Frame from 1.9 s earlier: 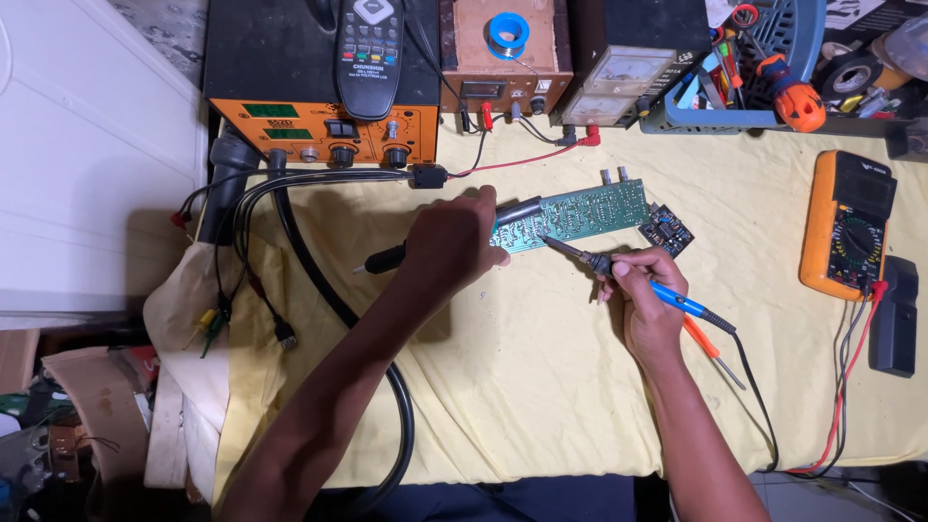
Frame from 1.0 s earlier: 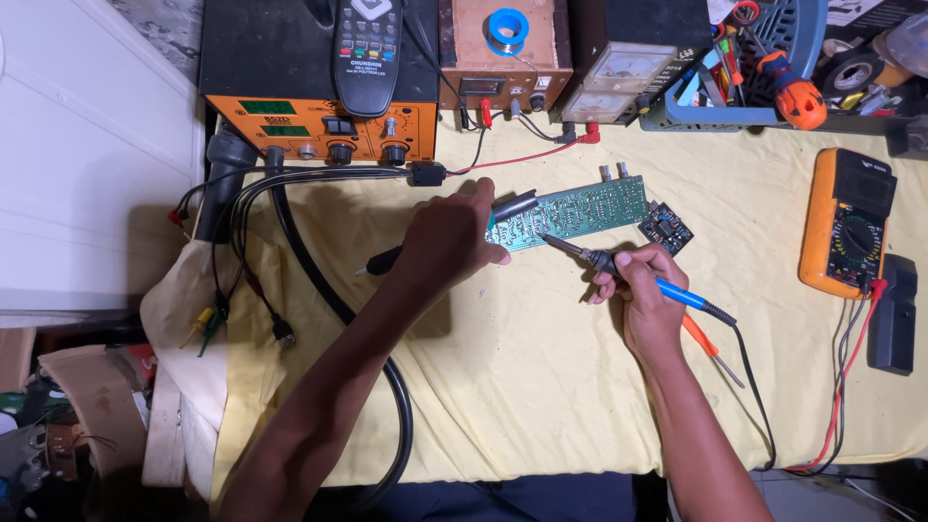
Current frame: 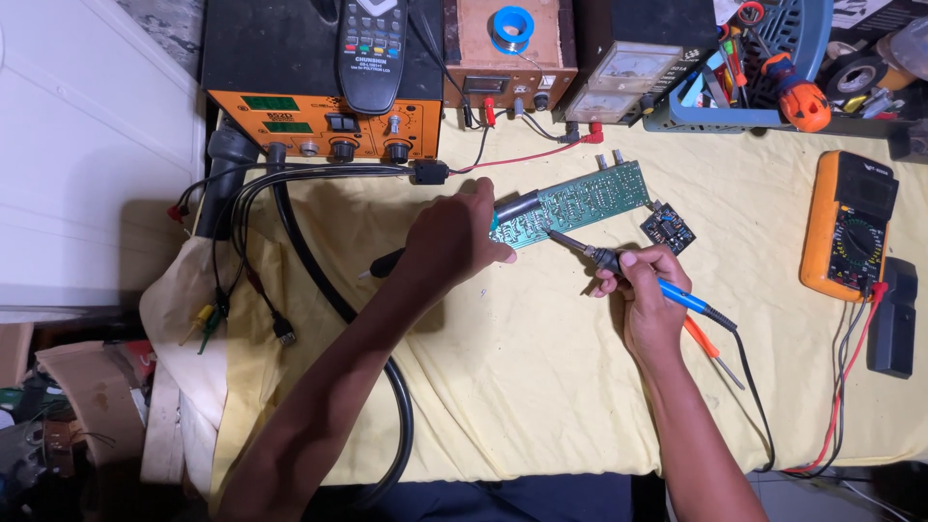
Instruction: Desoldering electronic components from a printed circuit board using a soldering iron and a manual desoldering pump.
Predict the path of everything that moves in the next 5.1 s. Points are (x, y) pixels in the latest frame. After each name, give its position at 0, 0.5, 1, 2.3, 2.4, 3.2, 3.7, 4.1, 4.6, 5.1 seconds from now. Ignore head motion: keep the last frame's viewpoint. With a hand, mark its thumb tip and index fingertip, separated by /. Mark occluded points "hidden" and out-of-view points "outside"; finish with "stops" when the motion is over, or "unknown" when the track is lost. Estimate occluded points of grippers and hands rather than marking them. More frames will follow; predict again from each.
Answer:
long green circuit board: (554, 210) (562, 210) (551, 234) (548, 235) (549, 235) (550, 235) (548, 236) (549, 235) (551, 235) (546, 206)
blue-handled soldering iron: (644, 280) (651, 285) (658, 301) (646, 311) (643, 312) (648, 311) (649, 310) (649, 309) (655, 307) (666, 305)
left hand: (502, 257)/(485, 218) (514, 256)/(486, 222) (512, 259)/(493, 247) (507, 258)/(489, 253) (508, 258)/(490, 253) (508, 260)/(489, 252) (508, 260)/(489, 253) (508, 259)/(489, 252) (509, 260)/(492, 252) (495, 241)/(484, 200)
right hand: (624, 255)/(624, 262) (630, 259)/(631, 264) (632, 290)/(645, 282) (616, 290)/(625, 289) (612, 292)/(620, 292) (619, 288)/(625, 290) (621, 285)/(627, 292) (624, 285)/(628, 290) (637, 286)/(641, 289) (638, 287)/(652, 276)

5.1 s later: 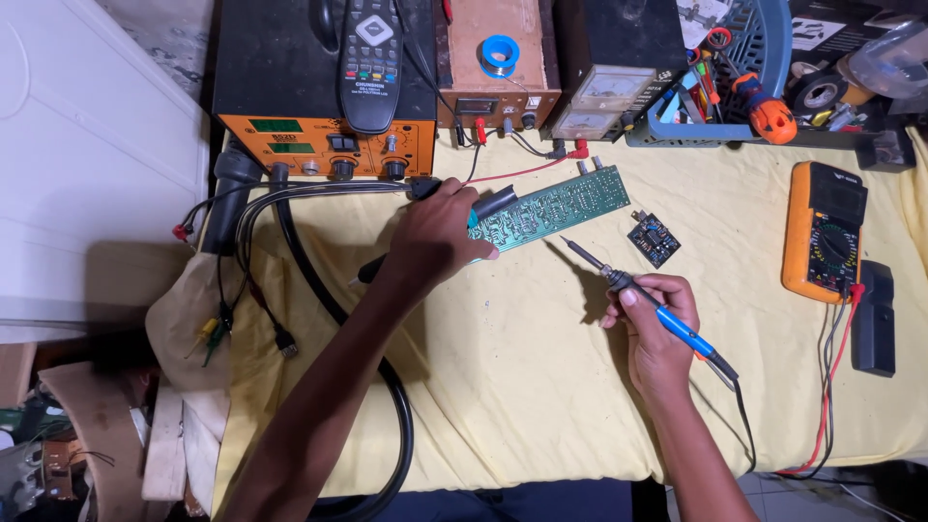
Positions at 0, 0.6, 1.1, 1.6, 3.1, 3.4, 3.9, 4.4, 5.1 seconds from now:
blue-handled soldering iron: (654, 307) (603, 305) stops
right hand: (626, 291)/(639, 281) (572, 291)/(585, 279) stops

